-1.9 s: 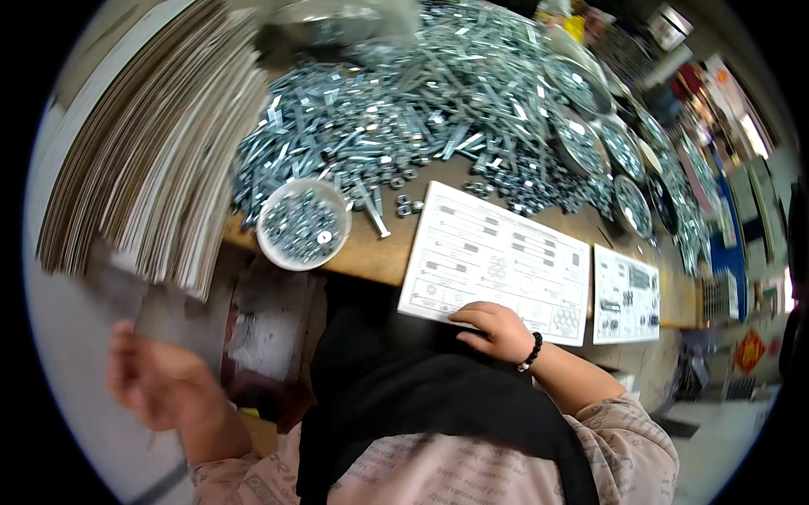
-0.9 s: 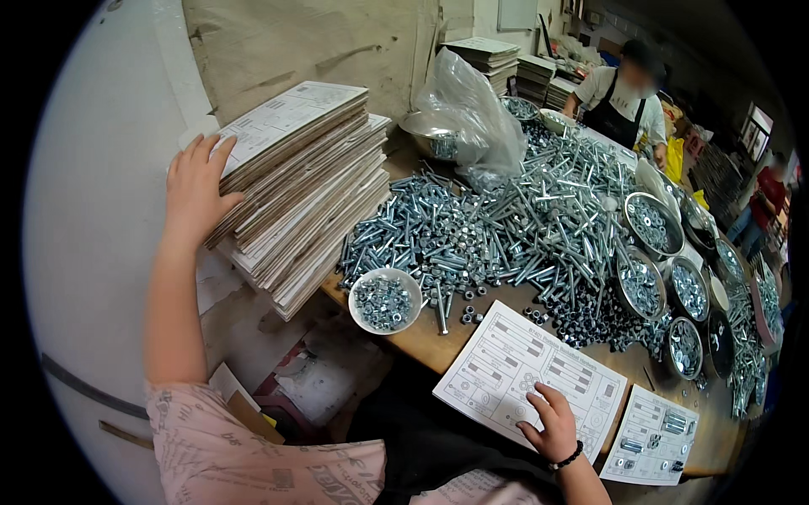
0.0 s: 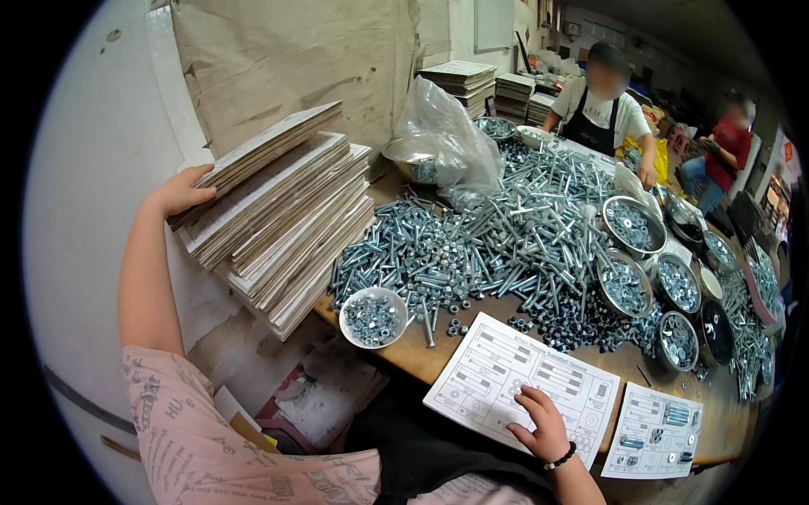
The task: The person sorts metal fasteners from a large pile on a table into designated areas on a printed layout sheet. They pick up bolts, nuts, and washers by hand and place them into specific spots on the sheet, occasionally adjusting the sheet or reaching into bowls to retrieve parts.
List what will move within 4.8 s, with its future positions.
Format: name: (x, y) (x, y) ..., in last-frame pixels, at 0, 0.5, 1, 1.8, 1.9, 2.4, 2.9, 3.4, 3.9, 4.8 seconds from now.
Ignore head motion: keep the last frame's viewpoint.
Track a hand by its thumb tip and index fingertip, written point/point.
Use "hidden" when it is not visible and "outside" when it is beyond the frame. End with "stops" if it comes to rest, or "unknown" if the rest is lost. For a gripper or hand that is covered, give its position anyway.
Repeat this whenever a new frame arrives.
bundle of printed layout sheets: (268, 143) (269, 119) (354, 101) (531, 398) stops
pair of short silver bolts: hidden hidden hidden hidden hidden hidden hidden (632, 334) (633, 353) (604, 389)
left hand: (213, 193)/(212, 167) (186, 175)/(201, 139) (234, 192)/(247, 151) (457, 425)/(476, 391) (455, 387)/(459, 351) (455, 361)/(455, 327) (519, 386)/(529, 363) (518, 388)/(531, 364) unknown
right hand: (508, 427)/(517, 399) (510, 428)/(517, 400) (591, 419)/(609, 393) (602, 437)/(618, 420) (599, 431)/(617, 416) (599, 424)/(613, 408) (628, 347)/(635, 339) (627, 338)/(634, 327) (624, 357)/(629, 351) (601, 384)/(607, 382)

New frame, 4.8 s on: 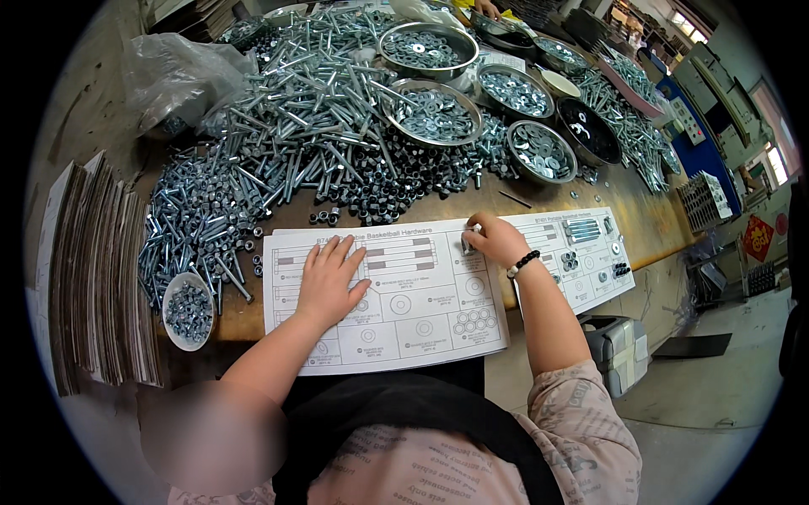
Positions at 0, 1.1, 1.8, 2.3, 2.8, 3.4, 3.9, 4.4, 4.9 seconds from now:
short silver bolt: (475, 229) (475, 171) (478, 181) (478, 181) hidden hidden hidden hidden hidden
small stack of silver washers: hidden hidden hidden (442, 126) (424, 159) (360, 287) (364, 309) (380, 292) (427, 326)
right hand: (464, 236)/(472, 228) (466, 178)/(473, 165) (457, 130)/(450, 123) (450, 132)/(444, 128) (429, 158)/(425, 155) (379, 285)/(371, 273) (375, 292)/(375, 284) (405, 381)/(399, 373) (439, 387)/(435, 379)

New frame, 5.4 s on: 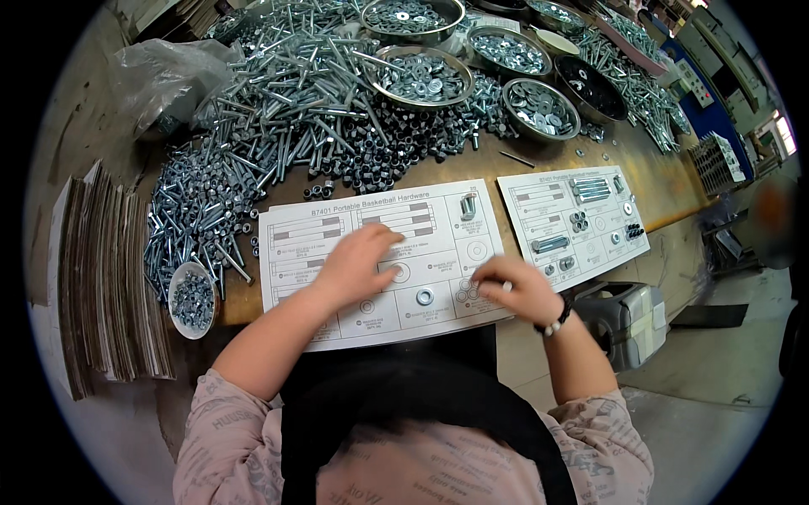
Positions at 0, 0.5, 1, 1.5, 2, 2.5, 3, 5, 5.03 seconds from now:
pair of black nuts: hidden hidden hidden (400, 162) (401, 167) (377, 175) (472, 287) (470, 296) (470, 296)
pair of black nuts: hidden hidden (420, 170) (417, 171) (414, 176) (429, 167) (492, 288) stops
left hand: (394, 270)/(399, 240) (376, 192)/(377, 175) (396, 188)/(406, 174) (393, 190)/(398, 182) (397, 188)/(402, 179) (380, 184)/(381, 170) (462, 295)/(467, 283) (366, 189)/(369, 184) (366, 187)/(369, 182)
right hand: (480, 289)/(476, 279) (416, 173)/(408, 167) (420, 178)/(415, 169) (416, 182)/(414, 170) (420, 180)/(413, 175) (428, 175)/(424, 169) (493, 298)/(497, 287) (429, 172)/(423, 166) (431, 176)/(426, 170)

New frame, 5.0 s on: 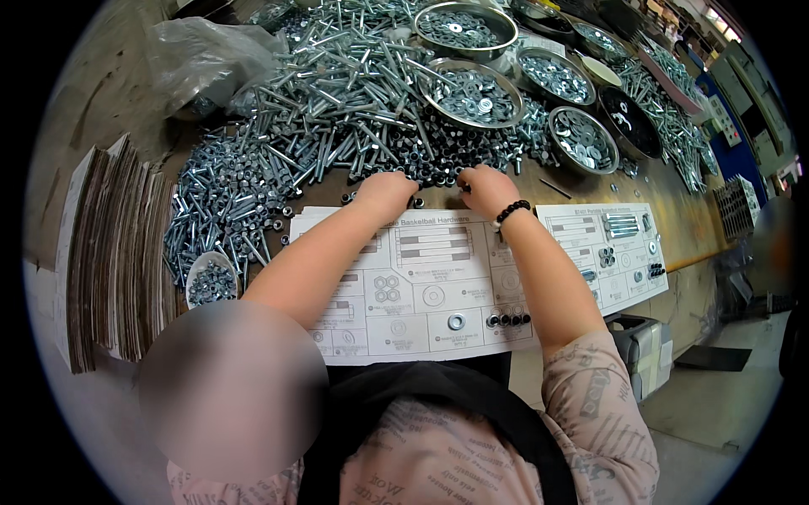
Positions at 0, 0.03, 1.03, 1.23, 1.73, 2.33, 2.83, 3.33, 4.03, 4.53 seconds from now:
pair of black nuts: (416, 201) (417, 201) (490, 288) (503, 301) (502, 309) stops
pair of black nuts: (465, 187) (468, 189) (524, 297) (518, 302) (520, 309) stops
bunch of long silver bolts: hidden hidden hidden hidden hidden hidden hidden hidden (325, 121) (369, 219)
left hand: (403, 201)/(406, 196) (404, 199)/(407, 194) (480, 290)/(486, 278) (491, 300)/(499, 292) (486, 307)/(502, 300) (385, 240)/(396, 223) (322, 126)/(319, 104) (338, 101)/(336, 99) (302, 133)/(294, 131) (387, 232)/(397, 217)
right hand: (468, 191)/(462, 184) (471, 196)/(466, 189) (527, 303)/(524, 292) (528, 304)/(522, 296) (535, 314)/(527, 301) (520, 283)/(514, 268) (398, 237)/(396, 232) (390, 239)/(389, 233) (380, 230)/(381, 225) (377, 204)/(363, 206)

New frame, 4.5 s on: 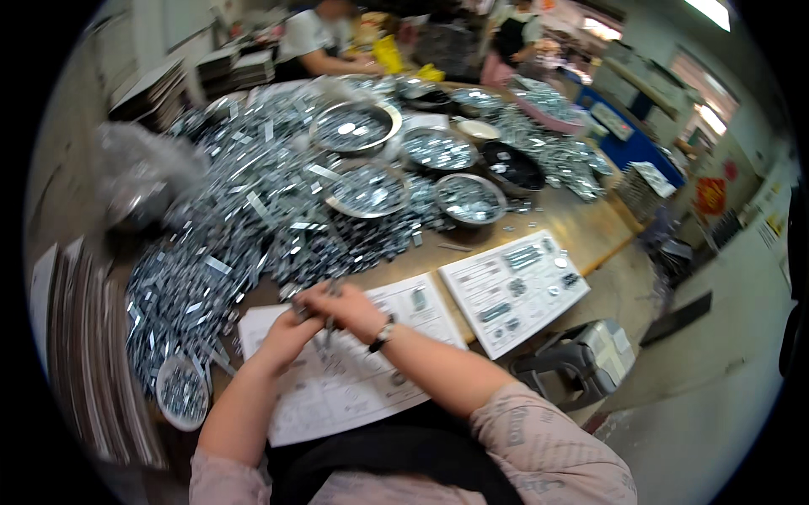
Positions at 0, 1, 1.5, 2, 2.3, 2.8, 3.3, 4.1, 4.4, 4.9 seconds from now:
bunch of long silver bolts: (305, 309) (344, 295) (341, 326) (331, 322) (355, 318) (359, 315) (366, 315) stops
long silver bolt: (329, 328) (400, 287) (384, 302) (361, 317) (365, 326) (363, 323) (368, 320) (363, 322) (363, 322) (370, 324)
long silver bolt: (336, 290) (410, 277) (397, 281) (388, 295) (382, 301) (364, 333) (368, 325) (365, 328) (365, 328) (372, 329)
long silver bolt: hidden hidden hidden hidden hidden hidden hidden (293, 231) (354, 304) (366, 306)
left hand: (322, 317)/(327, 304) (360, 293)/(354, 291) (336, 333)/(329, 312) (321, 342)/(316, 319) (346, 335)/(341, 310) (347, 334)/(344, 307) (356, 337)/(354, 311) (290, 226)/(289, 221) (338, 311)/(333, 304) (359, 339)/(349, 310)
right hand: (309, 295)/(298, 299) (390, 282)/(390, 286) (381, 289)/(389, 285) (376, 306)/(379, 300) (380, 308)/(383, 302) (384, 329)/(383, 319) (400, 283)/(386, 279) (416, 294)/(408, 279) (410, 289)/(404, 278) (408, 275)/(386, 276)

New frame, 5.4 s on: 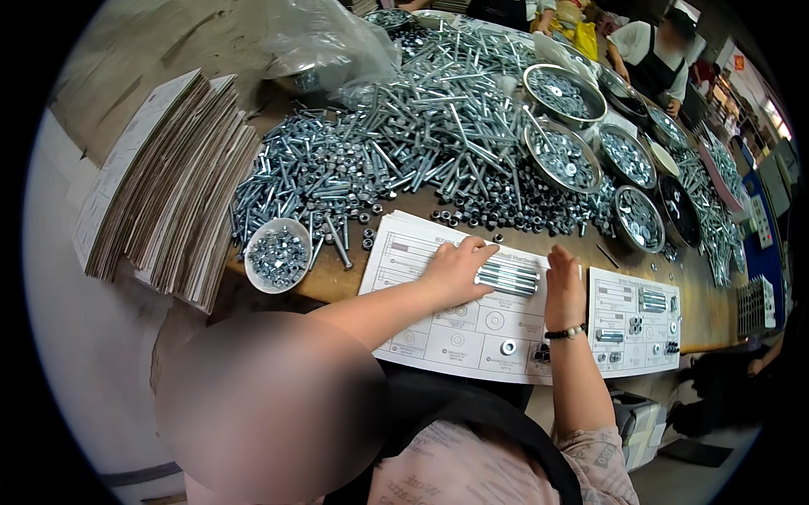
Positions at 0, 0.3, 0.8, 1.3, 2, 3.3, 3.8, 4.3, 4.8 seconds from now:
pair of large silver nuts: hidden hidden (373, 235) (375, 243) (374, 238) (441, 304) (450, 301) stops
pair of large silver nuts: hidden hidden hidden (384, 209) (407, 194) (457, 303) (463, 305) stops
left hand: (483, 284)/(488, 249) (370, 203)/(365, 177) (369, 242)/(378, 217) (371, 256)/(375, 234) (366, 245)/(371, 231) (436, 315)/(455, 291) (444, 316)/(458, 292) (419, 273)/(422, 243) (251, 204)/(244, 179)
right hand: (577, 259)/(555, 246) (572, 278)/(563, 267) (490, 279)/(483, 268) (394, 220)/(396, 211) (410, 201)/(412, 194) (454, 318)/(464, 298) (462, 316)/(462, 293) (480, 318)/(484, 291) (492, 319)/(491, 296)

